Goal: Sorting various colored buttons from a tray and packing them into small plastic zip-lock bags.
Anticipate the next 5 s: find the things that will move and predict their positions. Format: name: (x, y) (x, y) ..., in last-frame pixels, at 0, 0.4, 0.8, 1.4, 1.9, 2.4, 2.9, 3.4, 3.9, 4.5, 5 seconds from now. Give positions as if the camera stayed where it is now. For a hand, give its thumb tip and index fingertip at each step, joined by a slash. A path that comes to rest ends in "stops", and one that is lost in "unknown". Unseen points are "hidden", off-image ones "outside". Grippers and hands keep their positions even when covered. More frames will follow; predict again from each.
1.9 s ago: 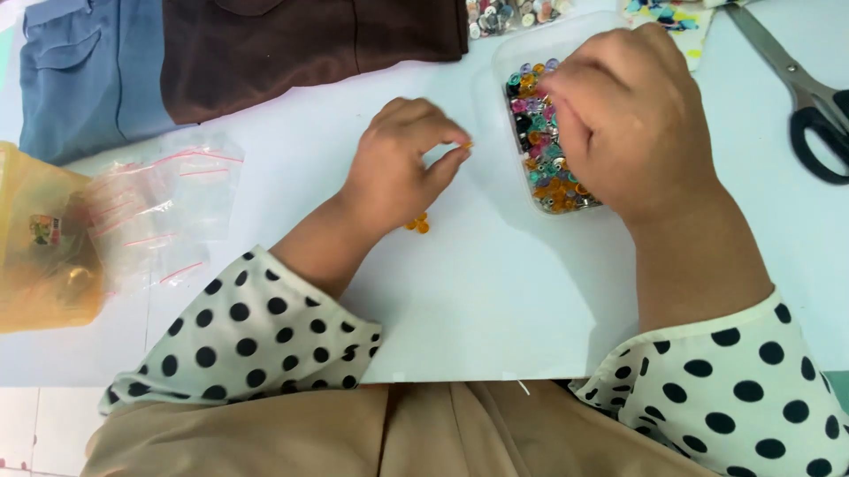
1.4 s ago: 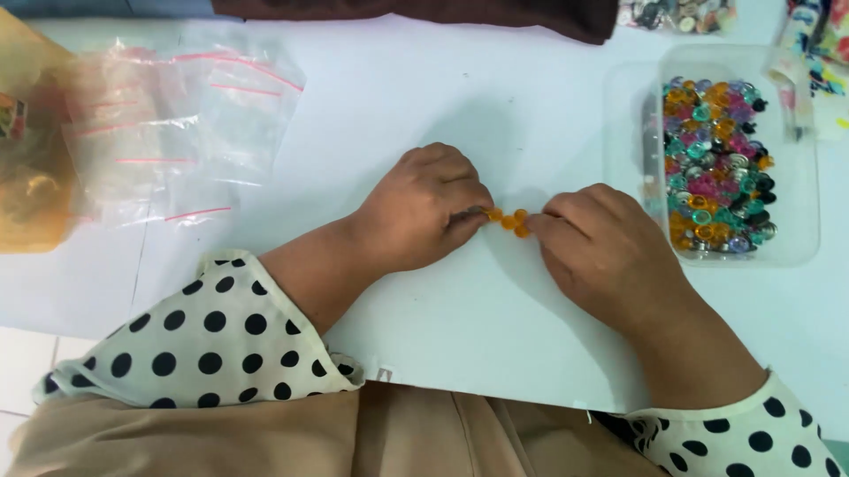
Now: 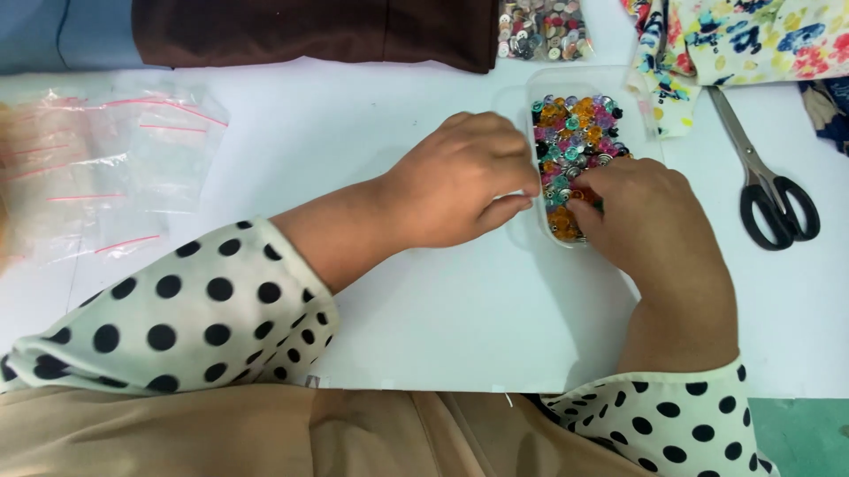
translucent orange button: hidden (624, 153) (691, 112) (420, 233) hidden hidden hidden hidden hidden hidden hidden
translucent orange button: hidden hidden hidden hidden hidden hidden hidden hidden (663, 133) (533, 185) (423, 229)
translucent orange button: hidden hidden hidden hidden hidden hidden hidden hidden hidden (496, 196) (395, 231)
left hand: (525, 192)/(520, 195) (532, 159)/(538, 167) (540, 146)/(532, 156) (377, 216)/(381, 210) (376, 221)/(374, 230) (357, 210)/(377, 206) (474, 181)/(469, 210) (568, 171)/(570, 187) (572, 192)/(578, 202) (491, 200)/(489, 194) (387, 234)/(391, 225)
right hand: (577, 205)/(586, 199) (621, 157)/(623, 147) (686, 118)/(695, 108) (412, 250)/(411, 244) (423, 246)/(418, 237) (585, 155)/(581, 141) (605, 204)/(594, 188) (604, 200)/(596, 196) (661, 143)/(669, 127) (596, 151)/(604, 143) (423, 222)/(430, 212)

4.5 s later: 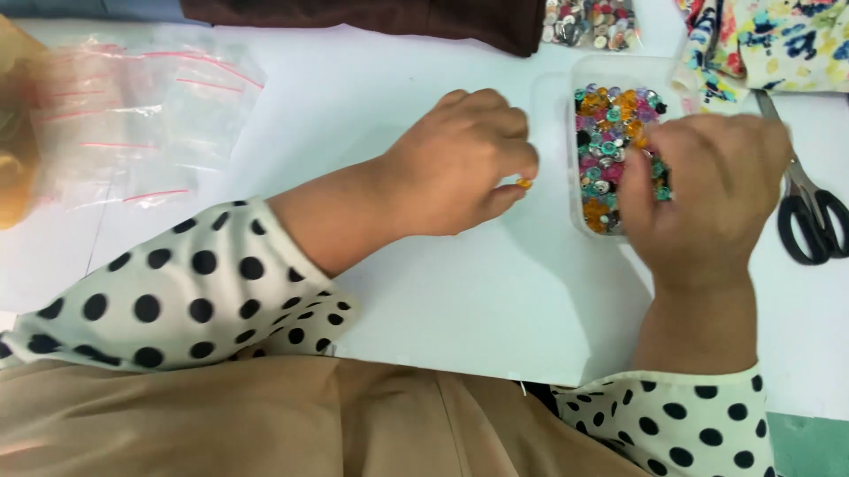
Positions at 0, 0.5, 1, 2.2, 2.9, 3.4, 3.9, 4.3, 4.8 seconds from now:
translucent orange button: (563, 176) (449, 210) hidden hidden hidden hidden hidden hidden hidden
translucent orange button: (525, 183) (418, 212) hidden hidden hidden hidden hidden hidden hidden
left hand: (519, 187)/(518, 180) (409, 214)/(414, 205) (411, 228)/(420, 189) (427, 235)/(428, 202) (425, 230)/(431, 201) (419, 220)/(421, 200) (429, 232)/(433, 199) (438, 230)/(438, 204) (426, 234)/(427, 202)
right hand: (635, 143)/(645, 136) (449, 203)/(458, 193) (465, 215)/(463, 205) (444, 231)/(462, 201) (449, 233)/(453, 196) (466, 220)/(457, 201) stops

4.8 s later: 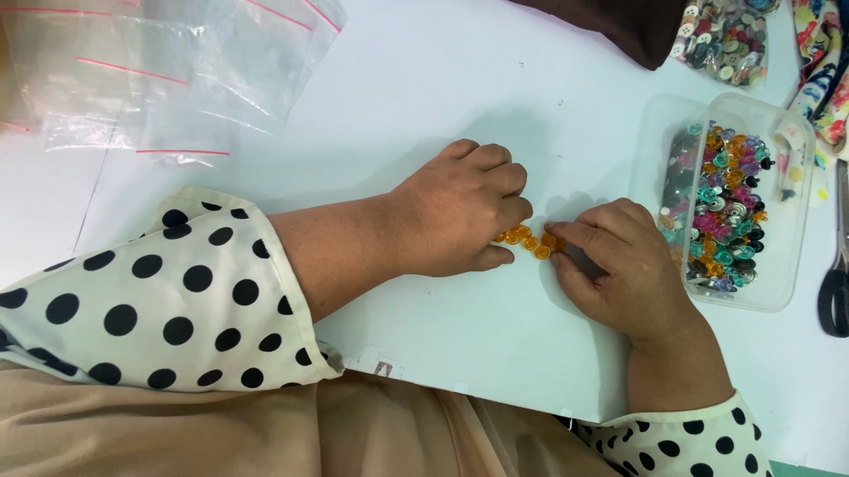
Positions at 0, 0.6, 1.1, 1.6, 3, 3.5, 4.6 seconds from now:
small bunch of orange buttons: (529, 240) (528, 240) (520, 238) (513, 236) stops
left hand: (500, 251)/(507, 215) (493, 246)/(504, 213) (488, 236)/(497, 213) (479, 217)/(489, 200) (458, 345)/(490, 258) (334, 428)/(412, 356) (334, 346)/(354, 301)
right hand: (554, 242)/(550, 228) (553, 245)/(550, 226) (576, 225)/(557, 225) (592, 221)/(580, 215) (518, 300)/(541, 245) (450, 434)/(457, 326) (405, 407)/(410, 294)

